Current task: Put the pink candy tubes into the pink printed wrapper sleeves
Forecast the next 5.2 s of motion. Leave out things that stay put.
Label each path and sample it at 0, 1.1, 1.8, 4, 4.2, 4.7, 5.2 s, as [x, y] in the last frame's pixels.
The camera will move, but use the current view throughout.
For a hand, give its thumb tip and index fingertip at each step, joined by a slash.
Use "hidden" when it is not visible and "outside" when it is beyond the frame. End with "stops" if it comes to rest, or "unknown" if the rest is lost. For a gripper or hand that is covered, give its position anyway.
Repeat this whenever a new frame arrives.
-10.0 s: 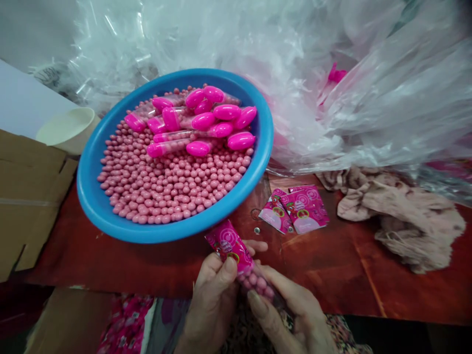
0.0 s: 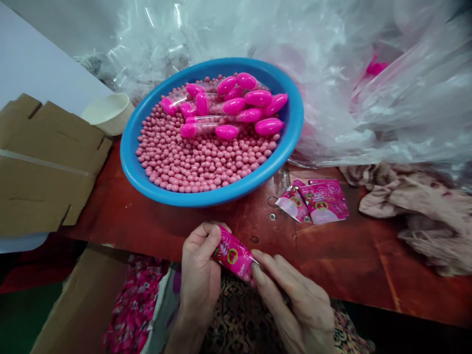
pink printed wrapper sleeve: [234, 255] [233, 246] [233, 232] [237, 228] [269, 243] [274, 249] [277, 238]
clear candy tube with pink cap: [247, 270] [254, 271] [255, 264] [246, 261] [258, 281] [264, 285] [262, 268]
left hand: [223, 223]/[222, 233] [240, 238]/[245, 242] [249, 249]/[259, 252] [240, 242]/[260, 249] [258, 250]/[279, 269] [273, 266]/[282, 281] [263, 246]/[283, 274]
right hand: [263, 275]/[252, 261] [260, 273]/[256, 254] [252, 272]/[244, 268] [306, 250]/[291, 242] [296, 233]/[289, 211] [283, 224]/[288, 245] [275, 235]/[283, 243]

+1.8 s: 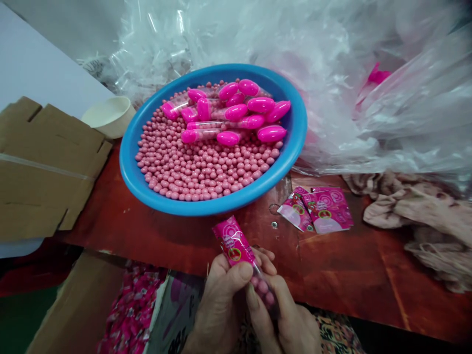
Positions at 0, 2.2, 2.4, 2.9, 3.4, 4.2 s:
pink printed wrapper sleeve: [234, 243] [237, 238] [270, 254] [276, 261] [279, 250] [280, 260]
clear candy tube with pink cap: [256, 278] [247, 274] [260, 296] [265, 300] [263, 281] [265, 284]
left hand: [251, 263]/[261, 266] [240, 253]/[261, 261] [259, 262]/[281, 283] [275, 279]/[284, 296] [264, 258]/[286, 289] [270, 261]/[284, 292]
right hand: [253, 287]/[244, 280] [310, 264]/[293, 254] [299, 246]/[292, 222] [285, 236]/[291, 258] [277, 248]/[286, 256] [280, 240]/[283, 258]

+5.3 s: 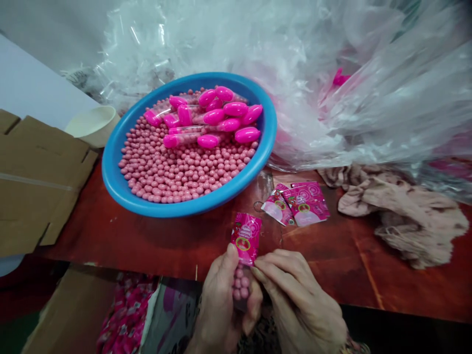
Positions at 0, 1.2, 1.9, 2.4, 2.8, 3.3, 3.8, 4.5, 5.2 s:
pink printed wrapper sleeve: [246, 238] [246, 242] [249, 241] [238, 227] [244, 234] [250, 216] [269, 211] [269, 233] [268, 222]
clear candy tube with pink cap: [242, 274] [243, 276] [248, 279] [245, 261] [260, 265] [272, 249] [295, 244] [309, 279] [295, 268]
left hand: [235, 242]/[243, 283] [235, 241]/[240, 276] [237, 252]/[247, 270] [232, 239]/[251, 249] [246, 249]/[243, 240] [266, 226]/[270, 235] [289, 231]/[297, 228] [295, 250]/[321, 252] [280, 226]/[298, 231]
right hand: [261, 272]/[253, 266] [260, 266]/[253, 281] [257, 265]/[251, 256] [247, 275]/[253, 238] [270, 267]/[258, 247] [267, 261]/[253, 262] [294, 259]/[296, 230] [298, 282]/[280, 269] [283, 277]/[278, 261]

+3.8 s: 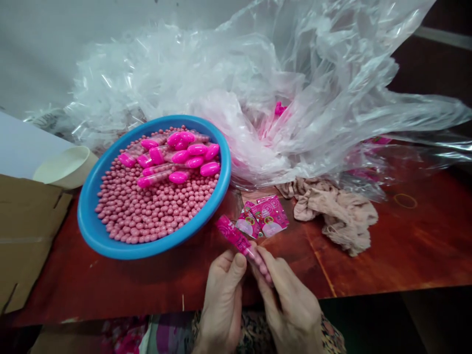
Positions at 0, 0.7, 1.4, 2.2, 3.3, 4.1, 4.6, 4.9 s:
pink printed wrapper sleeve: [232, 235] [231, 256] [229, 246] [231, 246] [225, 247] [233, 241] [236, 244] [239, 247]
clear candy tube with pink cap: [255, 260] [262, 289] [250, 283] [250, 281] [244, 280] [249, 271] [253, 275] [254, 277]
left hand: [245, 251]/[253, 247] [248, 267]/[267, 265] [232, 251]/[249, 251] [240, 250]/[255, 247] [237, 256]/[253, 251] [235, 242]/[250, 244] [238, 244]/[253, 242] [247, 250]/[264, 247]
right hand: [258, 272]/[252, 248] [254, 294]/[245, 285] [247, 292]/[243, 278] [243, 284]/[238, 265] [237, 288]/[232, 271] [240, 273]/[248, 254] [245, 276]/[253, 259] [243, 278]/[242, 270]

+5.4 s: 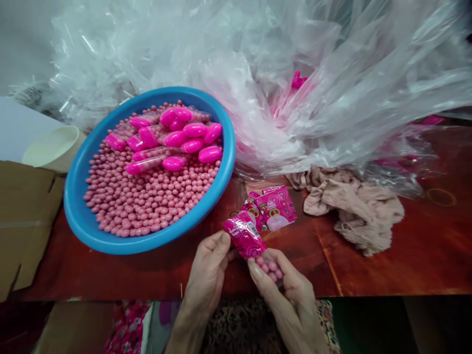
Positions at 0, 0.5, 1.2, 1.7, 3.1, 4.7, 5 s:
pink printed wrapper sleeve: [244, 235] [240, 237] [248, 239] [242, 230] [239, 228] [243, 238] [228, 225]
clear candy tube with pink cap: [265, 264] [257, 266] [255, 269] [251, 255] [254, 251] [248, 286] [240, 278]
left hand: [231, 229]/[247, 229] [237, 227]/[239, 228] [248, 224]/[250, 232] [238, 213]/[243, 225] [250, 213]/[242, 220] [253, 221]/[244, 232] [230, 204]/[231, 214]
right hand: [252, 261]/[250, 267] [246, 266]/[242, 262] [239, 262]/[243, 275] [242, 252]/[237, 255] [241, 249]/[243, 260] [241, 294]/[237, 266] [241, 295]/[233, 270]

